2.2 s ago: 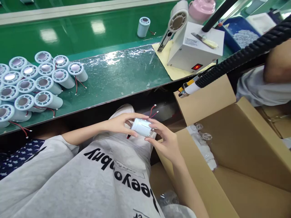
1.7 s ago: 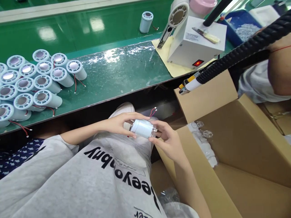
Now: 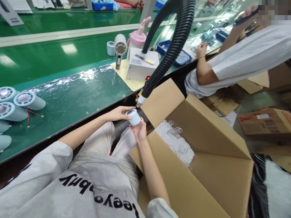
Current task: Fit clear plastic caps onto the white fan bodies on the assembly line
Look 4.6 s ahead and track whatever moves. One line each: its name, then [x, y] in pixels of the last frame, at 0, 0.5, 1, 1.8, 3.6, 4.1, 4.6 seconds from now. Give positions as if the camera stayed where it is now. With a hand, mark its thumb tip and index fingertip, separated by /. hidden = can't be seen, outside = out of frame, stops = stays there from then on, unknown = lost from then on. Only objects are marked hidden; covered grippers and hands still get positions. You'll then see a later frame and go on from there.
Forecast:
pale blue-white cylindrical fan body: [134, 117] [132, 115] [127, 133] [120, 150] [60, 61] [62, 64] [62, 64]
pale blue-white cylindrical fan body: [30, 101] [30, 101] [30, 101] [30, 101] [30, 101] [30, 109] [86, 128]
clear plastic cap: [130, 133] [137, 121] [136, 139] [132, 153] hidden hidden hidden
left hand: [132, 121]/[137, 110] [129, 118]/[134, 108] [118, 146]/[128, 124] [114, 161]/[127, 143] [78, 59]/[73, 58] [31, 120]/[38, 115] [85, 115]/[92, 126]
right hand: [140, 118]/[136, 118] [139, 115]/[135, 115] [136, 133]/[133, 130] [132, 139]/[123, 150] unknown

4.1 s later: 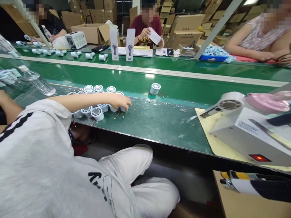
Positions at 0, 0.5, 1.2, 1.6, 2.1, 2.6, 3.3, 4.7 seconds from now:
pale blue-white cylindrical fan body: [124, 106] [146, 148] [158, 179] [161, 183] [160, 190] [160, 192] [179, 183] [174, 205]
clear plastic cap: hidden [180, 205] [166, 191] [171, 195] [170, 205] [172, 205] hidden outside
left hand: [119, 112]/[124, 112] [154, 136]/[149, 148] [155, 192]/[166, 177] [153, 192]/[171, 179] [149, 198]/[174, 189] [147, 200]/[173, 190] [172, 187]/[186, 172] [152, 207]/[190, 206]

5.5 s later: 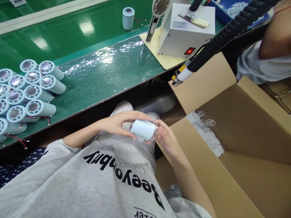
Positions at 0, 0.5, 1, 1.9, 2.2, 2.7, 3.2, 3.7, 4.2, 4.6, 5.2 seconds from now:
pale blue-white cylindrical fan body: [143, 129] [143, 131] [142, 128] [143, 129] [142, 130] [138, 131] [140, 131] [138, 133] [140, 134] [138, 134] [136, 134]
clear plastic cap: [155, 133] [154, 134] [154, 130] [154, 134] [154, 135] [153, 137] [154, 137] [154, 139] [153, 140] [151, 141] [149, 141]
left hand: [136, 142]/[154, 121] [135, 143]/[153, 123] [139, 141]/[149, 119] [137, 140]/[146, 120] [136, 140]/[144, 121] [131, 142]/[142, 130] [132, 141]/[136, 142] [130, 145]/[136, 138] [131, 146]/[140, 139] [133, 143]/[140, 122] [136, 133]/[136, 128]
right hand: [157, 125]/[150, 126] [154, 120]/[141, 133] [151, 130]/[153, 121] [143, 140]/[149, 128] [143, 143]/[149, 126] [146, 145]/[154, 129] [147, 147]/[157, 129] [148, 150]/[156, 130] [147, 152]/[155, 130] [144, 152]/[153, 132] [141, 147]/[151, 140]

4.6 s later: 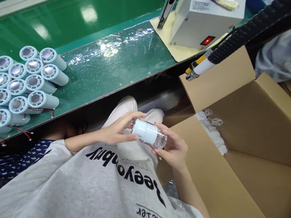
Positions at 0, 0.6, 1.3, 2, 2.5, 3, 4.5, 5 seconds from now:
pale blue-white cylindrical fan body: [145, 131] [142, 131] [146, 134] [146, 135] [143, 137] [143, 135] [109, 2] [109, 2]
pale blue-white cylindrical fan body: [55, 74] [55, 74] [55, 74] [55, 74] [55, 74] [55, 74] [55, 74] [56, 81]
clear plastic cap: [160, 139] [157, 139] [156, 137] [158, 139] [154, 142] [155, 139] hidden hidden
left hand: [140, 141]/[149, 119] [144, 130]/[144, 124] [135, 145]/[150, 120] [135, 146]/[149, 122] [132, 146]/[147, 124] [137, 151]/[151, 120] [94, 5]/[89, 11] [64, 80]/[46, 72]
right hand: [150, 150]/[162, 130] [147, 144]/[160, 138] [150, 145]/[149, 125] [150, 148]/[150, 127] [143, 149]/[147, 131] [151, 154]/[150, 122] unknown

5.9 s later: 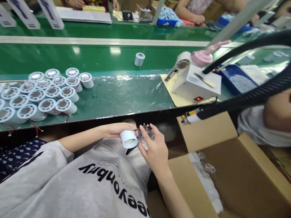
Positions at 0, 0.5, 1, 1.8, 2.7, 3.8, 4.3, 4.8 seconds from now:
pale blue-white cylindrical fan body: [129, 139] [136, 136] [134, 136] [143, 141] [145, 144] [172, 129] [171, 131] [165, 129]
clear plastic cap: [145, 133] [152, 142] [143, 147] [153, 145] [154, 152] [176, 136] [176, 139] [168, 139]
left hand: [138, 129]/[136, 135] [143, 137]/[142, 137] [141, 134]/[138, 135] [140, 150]/[151, 135] [140, 152]/[152, 135] [178, 125]/[170, 123] [173, 132]/[172, 125] [170, 123]/[165, 125]
right hand: [140, 139]/[138, 127] [146, 142]/[145, 136] [144, 139]/[137, 141] [149, 143]/[150, 147] [144, 156]/[151, 144] [169, 139]/[175, 133] [169, 142]/[176, 135] [161, 142]/[170, 136]

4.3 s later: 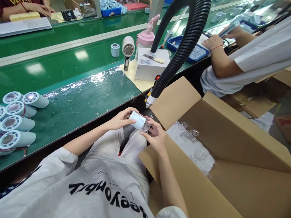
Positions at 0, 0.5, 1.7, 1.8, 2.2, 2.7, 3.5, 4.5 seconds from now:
pale blue-white cylindrical fan body: [137, 121] [132, 122] [124, 144] [124, 145] [122, 147] [123, 148] [123, 148] [121, 150]
clear plastic cap: [146, 126] [139, 129] [135, 146] [135, 147] [133, 147] [134, 150] [134, 149] [131, 154]
left hand: [138, 122]/[139, 114] [131, 115]/[133, 117] [118, 157]/[132, 135] [118, 158]/[132, 136] [116, 159]/[130, 138] [115, 161]/[129, 138] [118, 160]/[129, 140] [115, 164]/[128, 139]
right hand: [140, 132]/[146, 122] [134, 134]/[139, 126] [127, 156]/[131, 140] [127, 156]/[132, 139] [127, 154]/[131, 139] [129, 147]/[131, 143] [134, 139]/[125, 156] [122, 164]/[126, 143]

